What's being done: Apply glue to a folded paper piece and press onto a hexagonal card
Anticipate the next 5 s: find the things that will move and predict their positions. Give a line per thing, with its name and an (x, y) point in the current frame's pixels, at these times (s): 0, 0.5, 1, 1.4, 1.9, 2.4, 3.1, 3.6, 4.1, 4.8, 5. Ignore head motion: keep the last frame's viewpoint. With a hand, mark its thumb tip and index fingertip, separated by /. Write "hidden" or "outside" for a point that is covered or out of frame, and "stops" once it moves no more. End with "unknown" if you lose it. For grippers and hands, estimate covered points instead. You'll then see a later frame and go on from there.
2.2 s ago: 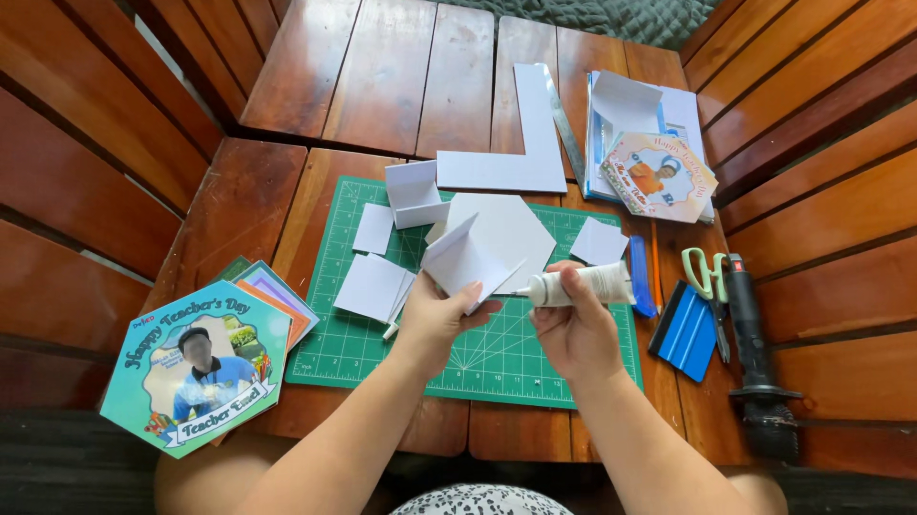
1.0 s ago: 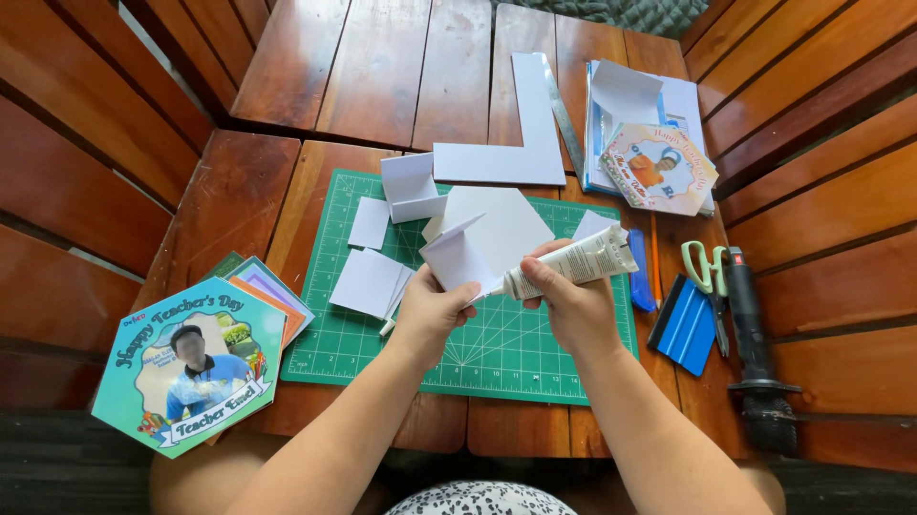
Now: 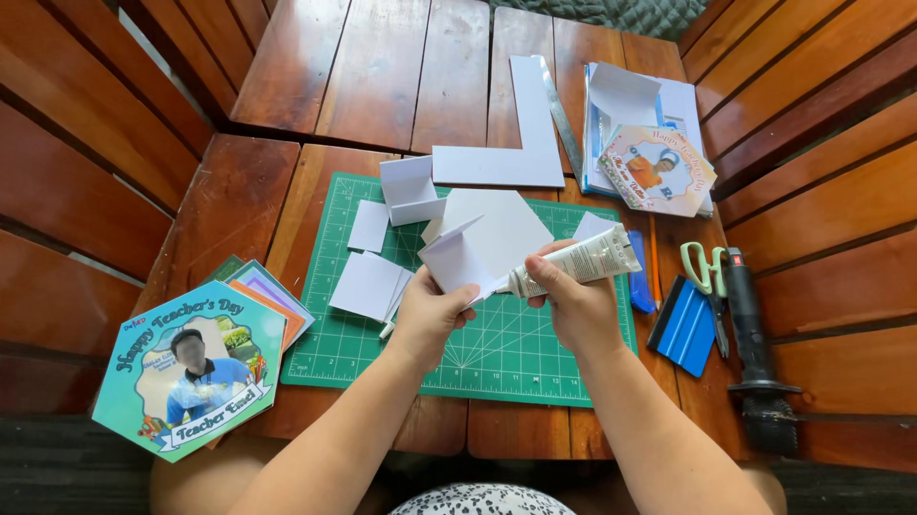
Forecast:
white glue tube: (576, 263) (581, 263) (584, 261) (586, 261) (589, 260) (593, 258) (599, 258) (602, 256) (604, 257) (641, 264) (630, 278)
small white glue cap: (387, 330) (387, 330) (387, 330) (387, 330) (387, 330) (387, 330) (387, 330) (387, 330) (387, 330) (387, 330) (405, 324)
white U-shaped folded paper piece: (458, 260) (460, 261) (460, 261) (460, 261) (459, 261) (459, 261) (459, 261) (460, 260) (460, 262) (506, 332) (513, 337)
left hand: (479, 290)/(461, 276) (479, 290)/(461, 276) (480, 290)/(462, 276) (480, 291)/(462, 277) (479, 292)/(462, 277) (479, 291)/(461, 277) (478, 291)/(460, 277) (478, 291)/(460, 276) (479, 291)/(460, 276) (485, 327)/(469, 327) (420, 330)/(399, 317)
right hand: (533, 257)/(535, 259) (538, 254)/(540, 256) (543, 251)/(544, 255) (546, 250)/(547, 254) (548, 247)/(551, 251) (552, 246)/(555, 250) (558, 244)/(561, 247) (562, 241)/(567, 245) (565, 240)/(571, 244) (668, 239)/(636, 256) (653, 251)/(628, 268)

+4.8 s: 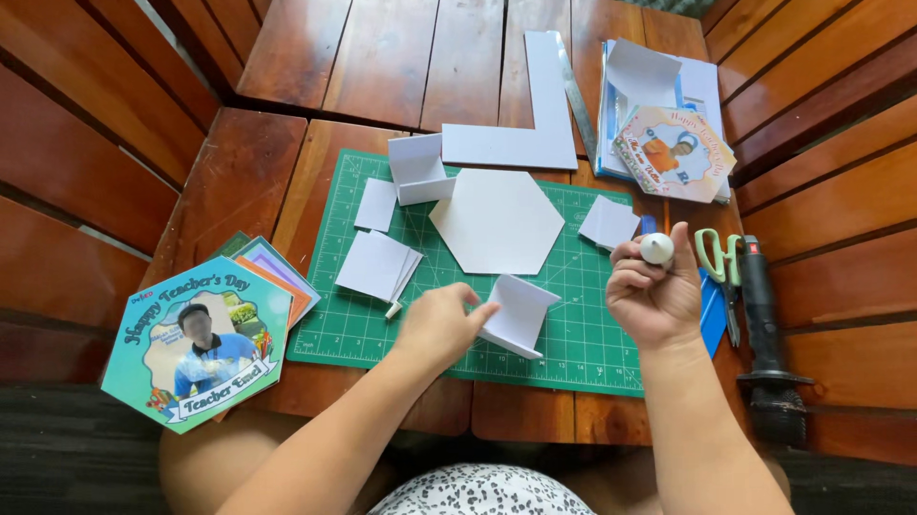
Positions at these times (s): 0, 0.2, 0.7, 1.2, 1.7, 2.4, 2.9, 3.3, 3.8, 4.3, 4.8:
white glue tube: (656, 249) (646, 263) (619, 276) (609, 258) (608, 260) (610, 259) (610, 259) (611, 258) (613, 258) (632, 262) (607, 277)
small white glue cap: (393, 310) (411, 304) (465, 285) (535, 260) (538, 263) (536, 264) (536, 265) (536, 265) (536, 265) (539, 265) (553, 275)
white U-shaped folded paper piece: (516, 315) (549, 318) stops
left hand: (493, 310)/(477, 309) (427, 311)/(407, 297) (414, 306)/(402, 304) (523, 260)/(529, 254) stops
right hand: (686, 224)/(652, 241) (669, 236)/(642, 252) (643, 251)/(613, 259) (597, 234)/(584, 237) (594, 235)/(579, 240) (595, 235)/(581, 241) (593, 235)/(580, 243) (594, 236)/(582, 241) (592, 239)/(582, 243) (597, 240)/(591, 245) (578, 253)/(571, 264)

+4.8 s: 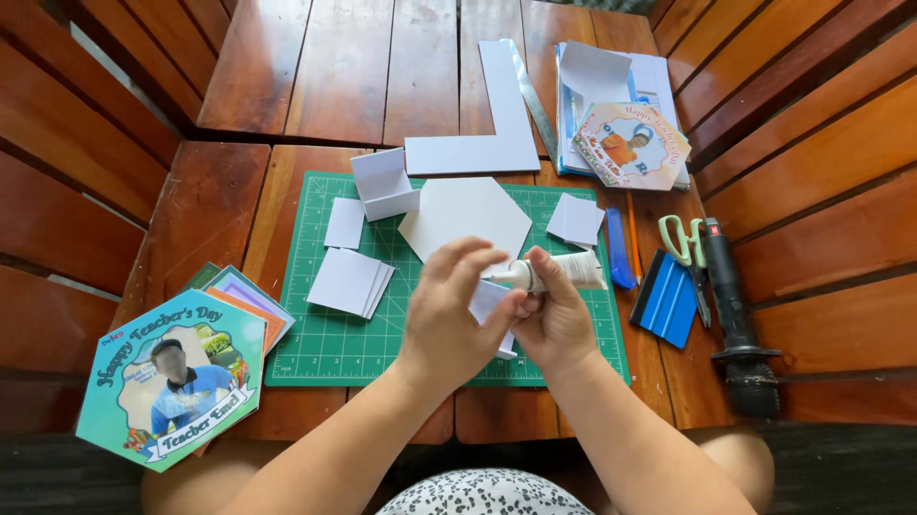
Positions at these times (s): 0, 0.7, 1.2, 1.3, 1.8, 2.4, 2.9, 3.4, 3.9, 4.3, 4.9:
white glue tube: (562, 272) (590, 271) (638, 271) (644, 272) (597, 284) (575, 285) (637, 290) (626, 279) (611, 273) stops
small white glue cap: (497, 276) hidden hidden hidden hidden hidden (660, 329) (672, 321) (663, 323) stops
white U-shaped folded paper piece: (489, 305) (489, 305) (489, 305) (489, 305) (489, 305) (489, 305) (489, 305) (489, 305) (489, 305) (441, 341) (473, 327)
teal hexagonal Teacher's Day card with white back: (172, 379) (172, 379) (172, 379) (172, 379) (172, 379) (172, 379) (177, 391) (164, 377) (159, 363) (164, 365) (103, 315)
left hand: (510, 284)/(509, 269) (530, 261)/(507, 282) (553, 267)/(544, 305) (558, 272)/(555, 304) (557, 274)/(554, 306) (547, 283)/(540, 294) (264, 348)/(224, 269) (247, 447)/(254, 323) (205, 394)/(223, 327) (205, 397)/(223, 352) (28, 369)/(41, 331)
right hand: (537, 252)/(532, 263) (563, 246)/(560, 252) (584, 250)/(578, 260) (587, 249)/(583, 261) (589, 253)/(587, 260) (582, 244)/(575, 258) (636, 290)/(645, 276) (634, 273)/(655, 246) (490, 380)/(539, 279) (494, 362)/(550, 275) (536, 343)/(587, 260)

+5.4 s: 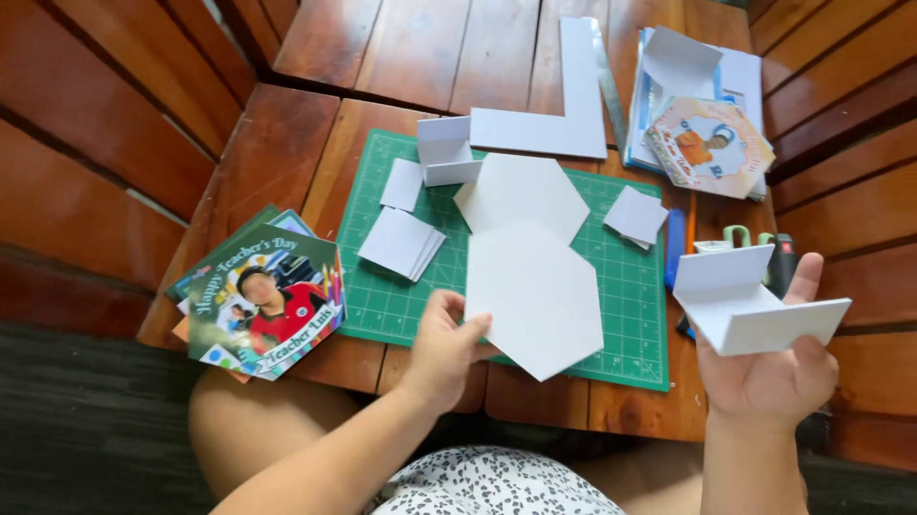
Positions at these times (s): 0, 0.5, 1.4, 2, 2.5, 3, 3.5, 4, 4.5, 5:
white U-shaped folded paper piece: (748, 303) (735, 307) (743, 305) (756, 307) (749, 311) (747, 310) (746, 312) (753, 313) (707, 313) (665, 318)
teal hexagonal Teacher's Day card with white back: (533, 299) (494, 327) (569, 323) (558, 300) (532, 305) (537, 286) (546, 273) (565, 276) (527, 299) (520, 289)
left hand: (483, 312)/(465, 308) (461, 367)/(450, 368) (487, 351)/(501, 341) (483, 326)/(489, 325) (506, 373)/(466, 290) (507, 280)/(506, 272) (510, 225)/(507, 226) (529, 271)/(533, 269) (482, 356)/(492, 346) (485, 368)/(492, 323)
right hand: (805, 339)/(819, 256) (793, 337)/(771, 268) (802, 336)/(776, 272) (820, 340)/(798, 268) (814, 340)/(792, 276) (811, 340)/(787, 273) (813, 340)/(783, 274) (821, 340)/(787, 275) (785, 332)/(741, 267) (737, 329)/(684, 263)

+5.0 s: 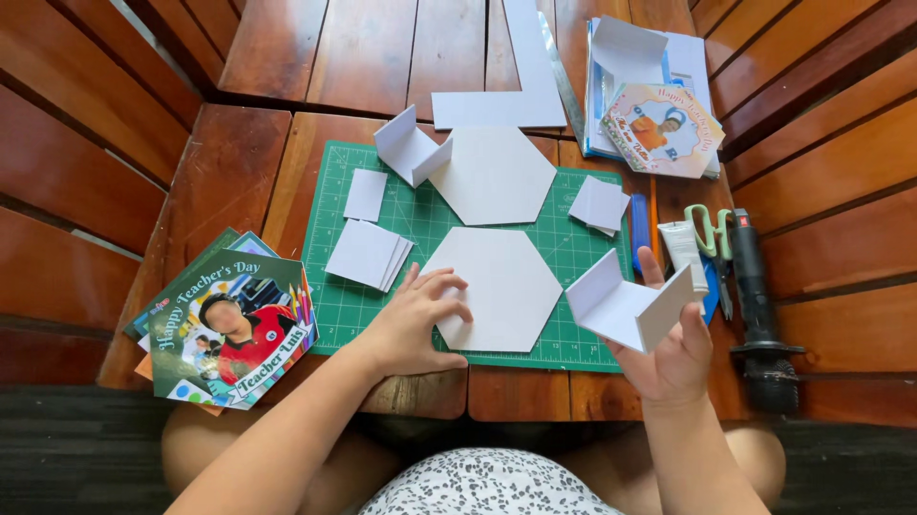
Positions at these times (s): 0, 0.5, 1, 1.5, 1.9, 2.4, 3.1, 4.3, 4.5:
white U-shaped folded paper piece: (629, 305) (597, 291) (550, 290) (393, 195) (282, 151) (282, 159) stops
white U-shaped folded paper piece: (413, 147) (413, 147) (413, 147) (413, 147) (413, 147) (415, 150) (544, 225) (515, 306) (511, 310)
left hand: (463, 372)/(466, 326) (467, 356)/(474, 302) (508, 361)/(489, 239) (375, 256)/(345, 164) (284, 191)/(233, 136) (273, 219)/(186, 135) (537, 290)/(508, 192) (468, 327)/(469, 242) (470, 354)/(478, 255)
right hand: (697, 308)/(644, 248) (666, 289)/(606, 235) (605, 266)/(526, 218) (475, 186)/(470, 161) (406, 190)/(467, 118) (417, 181)/(486, 111) (553, 295)/(565, 193) (541, 348)/(530, 261) (533, 352)/(523, 269)

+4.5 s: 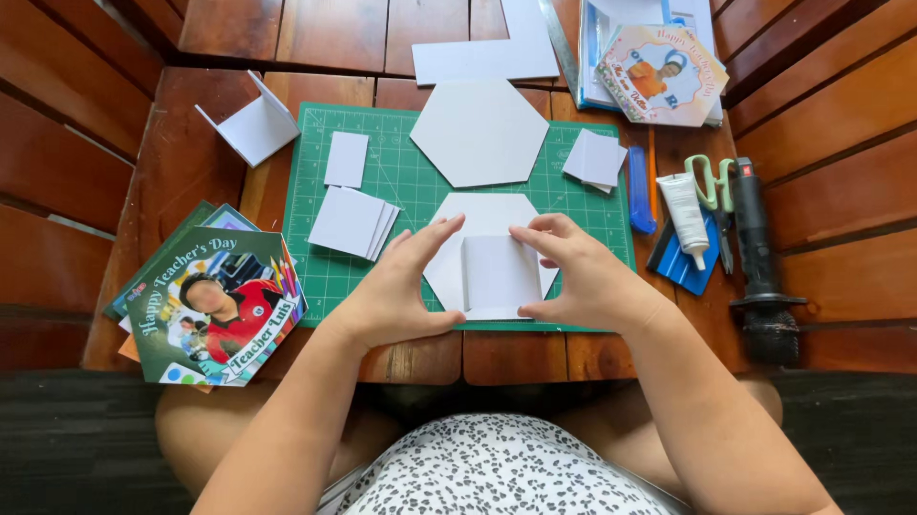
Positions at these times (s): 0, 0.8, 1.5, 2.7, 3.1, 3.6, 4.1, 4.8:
white U-shaped folded paper piece: (500, 275) (497, 280) (497, 282) (493, 296) stops
left hand: (458, 322)/(463, 218) (465, 324)/(473, 230) (466, 324)/(471, 231) (417, 291)/(435, 248) (450, 349)/(452, 260) (453, 339)/(458, 266) stops
right hand: (524, 317)/(511, 231) (513, 326)/(509, 242) (511, 328)/(509, 240) (566, 307)/(558, 252) (522, 351)/(549, 251) (518, 340)/(541, 247) (520, 341)/(540, 246) (522, 344)/(526, 256)

